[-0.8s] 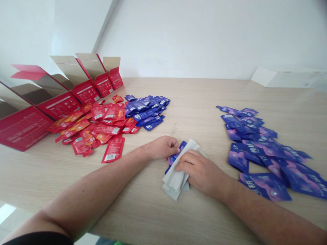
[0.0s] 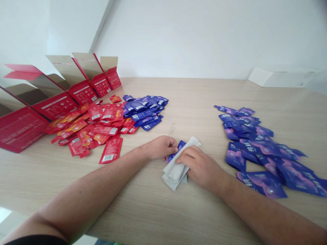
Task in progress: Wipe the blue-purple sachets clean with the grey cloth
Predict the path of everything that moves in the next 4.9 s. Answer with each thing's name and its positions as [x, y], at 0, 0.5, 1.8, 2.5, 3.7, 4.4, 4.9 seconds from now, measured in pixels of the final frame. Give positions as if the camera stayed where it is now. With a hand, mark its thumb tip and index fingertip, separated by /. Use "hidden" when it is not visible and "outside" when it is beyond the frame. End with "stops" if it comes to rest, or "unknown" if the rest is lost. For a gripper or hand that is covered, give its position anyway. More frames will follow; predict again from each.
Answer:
folded grey cloth: [179, 164] [180, 164] [212, 127] [194, 142] [180, 166] [178, 166] [176, 174]
blue-purple sachet: [176, 152] [176, 153] [191, 144] [180, 157] [174, 158] [177, 153] [174, 157]
left hand: [180, 151]/[177, 154] [180, 151]/[177, 154] [178, 142]/[181, 142] [179, 152]/[178, 151] [178, 153]/[177, 156] stops
right hand: [187, 167]/[177, 164] [187, 168]/[177, 165] [209, 130]/[211, 126] [200, 142]/[196, 137] [190, 164]/[180, 163] [185, 166]/[175, 164] [182, 170]/[174, 169]

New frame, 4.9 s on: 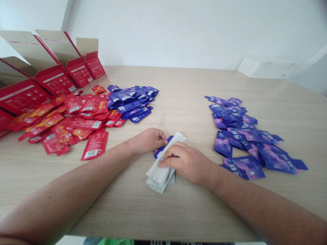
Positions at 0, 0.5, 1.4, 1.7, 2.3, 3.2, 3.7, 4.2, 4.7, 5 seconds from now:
folded grey cloth: [164, 165] [173, 147] [169, 157] [173, 147] [168, 157] [167, 157] [163, 166] [168, 156] [169, 153] [169, 152]
blue-purple sachet: [162, 149] [163, 152] [162, 149] [163, 152] [165, 145] [165, 145] [163, 148] [166, 144] [170, 140] [170, 139]
right hand: [171, 161]/[162, 161] [178, 152]/[168, 150] [178, 155]/[167, 154] [180, 151]/[169, 149] [174, 157]/[165, 156] [174, 159]/[164, 157] [171, 162]/[163, 161] [174, 157]/[165, 155] stops

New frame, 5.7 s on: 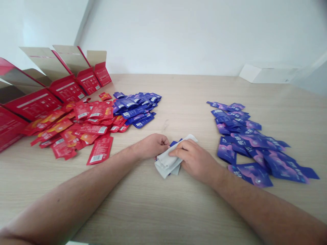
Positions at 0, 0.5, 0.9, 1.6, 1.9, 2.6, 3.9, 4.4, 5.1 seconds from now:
folded grey cloth: [172, 158] [174, 156] [173, 157] [172, 158] [174, 158] [175, 160] [187, 173] [184, 170] [185, 146]
blue-purple sachet: [173, 145] [166, 152] [165, 153] [161, 138] [136, 102] [135, 101] hidden hidden hidden
blue-purple sachet: [227, 151] [227, 151] [227, 151] [227, 151] [227, 151] [227, 151] [233, 153] [235, 153] [207, 157]
left hand: [170, 149]/[169, 152] [170, 149]/[169, 152] [170, 150]/[169, 152] [161, 133]/[158, 136] [132, 98]/[129, 99] [131, 101]/[130, 102] [243, 152]/[230, 149] [233, 146]/[232, 146] unknown
right hand: [179, 160]/[169, 157] [183, 157]/[172, 154] [184, 156]/[173, 154] [186, 155]/[174, 152] [186, 157]/[174, 153] [184, 156]/[174, 155] [191, 154]/[181, 145] [189, 159]/[181, 154] [195, 145]/[188, 140]

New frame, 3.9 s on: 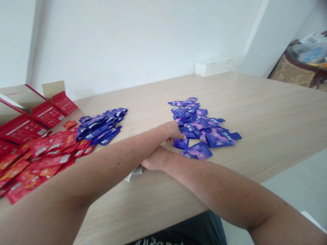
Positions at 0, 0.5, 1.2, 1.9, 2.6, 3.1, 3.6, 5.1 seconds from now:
folded grey cloth: [134, 172] [134, 171] [134, 150] [131, 137] [117, 180] [121, 170] [121, 172] [121, 177]
blue-purple sachet: [181, 142] [182, 142] [158, 153] [129, 166] [122, 168] [124, 161] [127, 155] [122, 167]
left hand: [185, 138]/[176, 139] [178, 137]/[175, 137] unknown
right hand: [136, 156]/[127, 151] [137, 160]/[131, 158] [144, 146]/[136, 144] [138, 137]/[132, 133] [125, 171]/[118, 175] [125, 169]/[119, 172] [127, 168]/[119, 171] [129, 168]/[121, 172]

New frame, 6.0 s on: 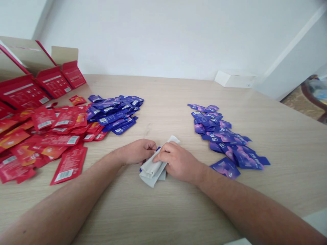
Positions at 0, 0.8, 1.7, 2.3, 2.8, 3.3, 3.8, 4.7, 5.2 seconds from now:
folded grey cloth: [156, 165] [150, 177] [154, 167] [152, 173] [152, 175] [152, 173] [153, 171] [153, 170] [151, 179]
blue-purple sachet: [153, 155] [148, 164] [156, 151] [148, 161] [148, 163] [148, 162] [149, 160] [149, 160] [148, 164]

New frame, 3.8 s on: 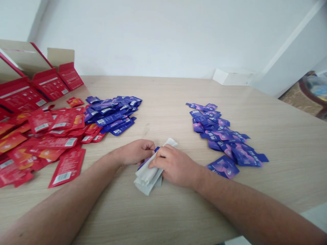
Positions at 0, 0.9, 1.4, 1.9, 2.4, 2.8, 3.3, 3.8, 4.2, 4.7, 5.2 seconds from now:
folded grey cloth: [151, 171] [151, 170] [149, 178] [152, 168] [150, 178] [149, 181] [152, 168] [148, 183] [149, 181] [152, 168] [148, 180]
right hand: [159, 169]/[150, 168] [159, 170]/[150, 169] [158, 172]/[150, 172] [159, 169]/[150, 168] [158, 172]/[150, 173] [157, 175]/[149, 175] [160, 170]/[150, 168] [156, 177]/[149, 177] [157, 176]/[149, 176] [160, 168]/[151, 168] [157, 175]/[149, 175]

